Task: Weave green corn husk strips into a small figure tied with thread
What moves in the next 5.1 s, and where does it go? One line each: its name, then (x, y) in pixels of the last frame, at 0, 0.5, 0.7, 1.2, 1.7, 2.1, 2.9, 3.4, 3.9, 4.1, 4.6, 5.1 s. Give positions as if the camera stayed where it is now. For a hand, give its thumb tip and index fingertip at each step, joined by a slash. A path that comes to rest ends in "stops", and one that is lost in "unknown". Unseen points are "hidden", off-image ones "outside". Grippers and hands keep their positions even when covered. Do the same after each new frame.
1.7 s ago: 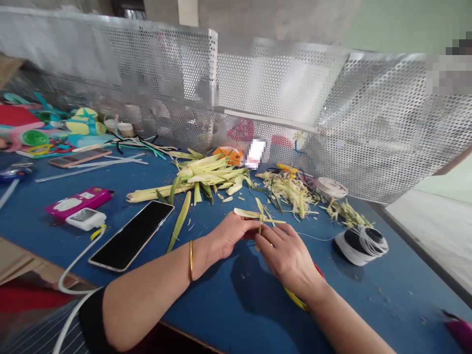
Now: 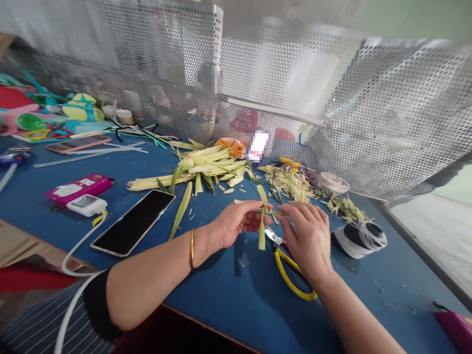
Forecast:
woven green corn husk figure: (263, 211) (262, 213) (265, 218) (269, 225) (269, 223) (268, 231) (265, 221) (267, 213) (270, 237) (268, 240) (267, 219) (268, 219)
left hand: (265, 202)/(273, 209) (269, 211)/(266, 216) (273, 215)/(261, 227) (279, 225)/(262, 238) (276, 222)/(262, 232) (275, 235)/(261, 245) (268, 214)/(264, 216) (272, 217)/(271, 216) (282, 242)/(272, 251) (273, 236)/(262, 249) (265, 221)/(267, 231) (269, 218)/(271, 223)
right hand: (280, 214)/(278, 211) (270, 221)/(275, 237) (276, 211)/(275, 227) (275, 214)/(281, 228) (276, 211)/(279, 225) (266, 221)/(270, 230) (267, 224)/(266, 228) (265, 220)/(264, 224) (268, 222)/(274, 232) (272, 220)/(276, 228) (269, 225)/(264, 227) (271, 225)/(266, 227)

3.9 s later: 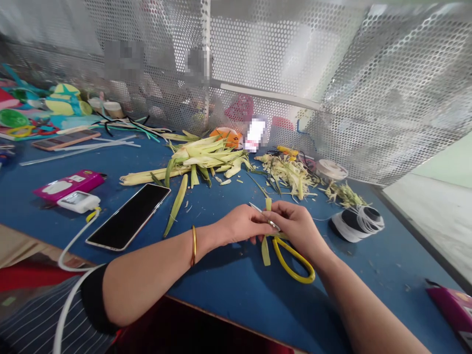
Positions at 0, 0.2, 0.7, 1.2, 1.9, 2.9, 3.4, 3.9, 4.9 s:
woven green corn husk figure: (267, 226) (265, 229) (263, 208) (264, 208) (266, 204) (259, 199) (266, 210) (261, 203) (264, 206)
left hand: (279, 230)/(269, 239) (270, 225)/(260, 238) (261, 211)/(263, 220) (266, 206)/(268, 212) (269, 210)/(271, 206) (261, 200)/(259, 201) (266, 214)/(272, 213) (264, 207)/(263, 203) (264, 211)/(263, 204)
right hand: (265, 211)/(271, 221) (269, 209)/(273, 217) (265, 214)/(261, 216) (267, 214)/(262, 216) (259, 219)/(254, 220) (268, 212)/(260, 209) (274, 206)/(273, 213) (269, 205)/(274, 200) (268, 207)/(269, 211)

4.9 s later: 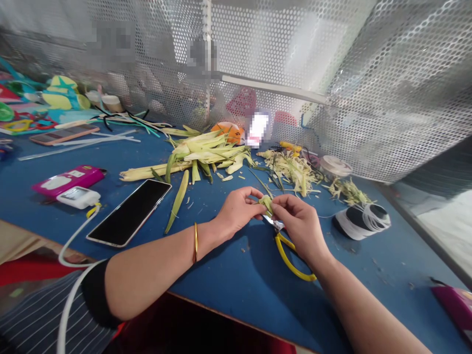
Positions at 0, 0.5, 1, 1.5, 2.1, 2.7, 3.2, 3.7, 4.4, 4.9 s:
woven green corn husk figure: (266, 203) (267, 205) (266, 208) (267, 209) (266, 206) (266, 204) (271, 217) (274, 223) (273, 221) (275, 202)
left hand: (267, 208)/(265, 201) (266, 209)/(265, 202) (268, 210)/(265, 204) (266, 213)/(263, 202) (267, 213)/(266, 206) (268, 212)/(269, 206) (271, 221)/(275, 219) (281, 238)/(273, 236) (290, 230)/(271, 237) (285, 201)/(275, 209)
right hand: (271, 204)/(272, 208) (269, 208)/(272, 210) (269, 208)/(272, 213) (269, 205)/(275, 203) (269, 207)/(276, 204) (270, 206)/(276, 199) (272, 205)/(273, 212) (274, 202)/(275, 210) (277, 196)/(272, 201) (280, 196)/(278, 203)

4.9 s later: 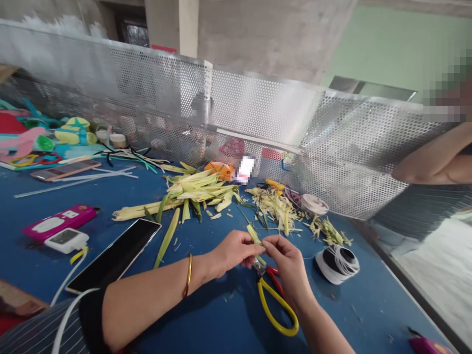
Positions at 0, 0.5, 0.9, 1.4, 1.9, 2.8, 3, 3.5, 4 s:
woven green corn husk figure: (258, 247) (263, 224) (257, 213) (259, 215) (258, 217) (255, 218) (255, 220) (253, 219) (256, 222)
left hand: (266, 247)/(258, 254) (269, 223)/(260, 237) (268, 218)/(265, 219) (268, 220)/(266, 221) (265, 221)/(262, 218) (261, 221)/(255, 225) (261, 220)/(255, 228) (256, 209)/(256, 221) (261, 214)/(261, 222)
right hand: (262, 241)/(262, 247) (270, 216)/(271, 225) (264, 228)/(263, 231) (261, 227)/(259, 236) (261, 231)/(262, 243) (260, 225)/(260, 235) (260, 227)/(264, 241) (261, 231)/(265, 243) (266, 219)/(268, 219)

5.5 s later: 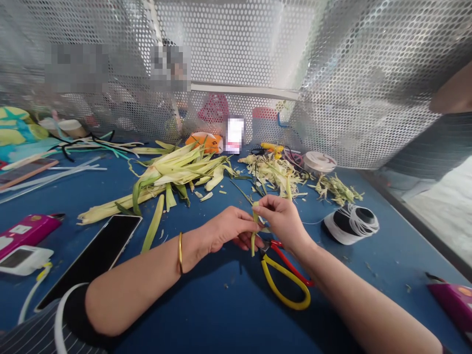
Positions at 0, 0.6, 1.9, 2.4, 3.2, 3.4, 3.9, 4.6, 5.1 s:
woven green corn husk figure: (256, 222) (251, 204) (248, 200) (251, 213) (254, 217) (254, 219) (247, 202) (247, 195) (246, 198)
left hand: (269, 229)/(263, 237) (254, 198)/(260, 204) (245, 192)/(253, 199) (261, 208)/(258, 214) (274, 226)/(262, 235) (275, 229)/(264, 237) (254, 201)/(252, 201) (245, 196)/(251, 195) (249, 203)/(251, 198)
right hand: (253, 206)/(259, 214) (276, 185)/(275, 195) (267, 187)/(271, 197) (257, 202)/(261, 210) (255, 207)/(260, 217) (255, 207)/(259, 217) (258, 200)/(265, 211) (259, 200)/(263, 210) (250, 212)/(251, 215)

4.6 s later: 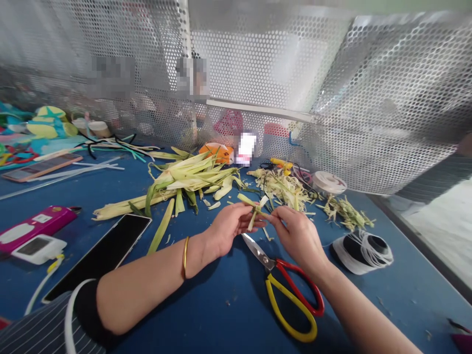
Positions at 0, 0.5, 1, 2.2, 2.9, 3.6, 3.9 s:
woven green corn husk figure: (257, 208) (256, 211) (253, 211) (257, 213) (255, 215) (253, 212) (261, 219)
left hand: (255, 208)/(260, 208) (259, 216)/(261, 211) (257, 210)/(254, 210) (264, 216)/(257, 213) (266, 214)/(262, 214) (257, 213)/(255, 211) (268, 225)/(264, 220)
right hand: (269, 214)/(272, 226) (258, 226)/(259, 229) (263, 223)/(259, 227) (268, 218)/(267, 225) (271, 217)/(268, 225) (269, 215)/(268, 222) (268, 212)/(266, 215)

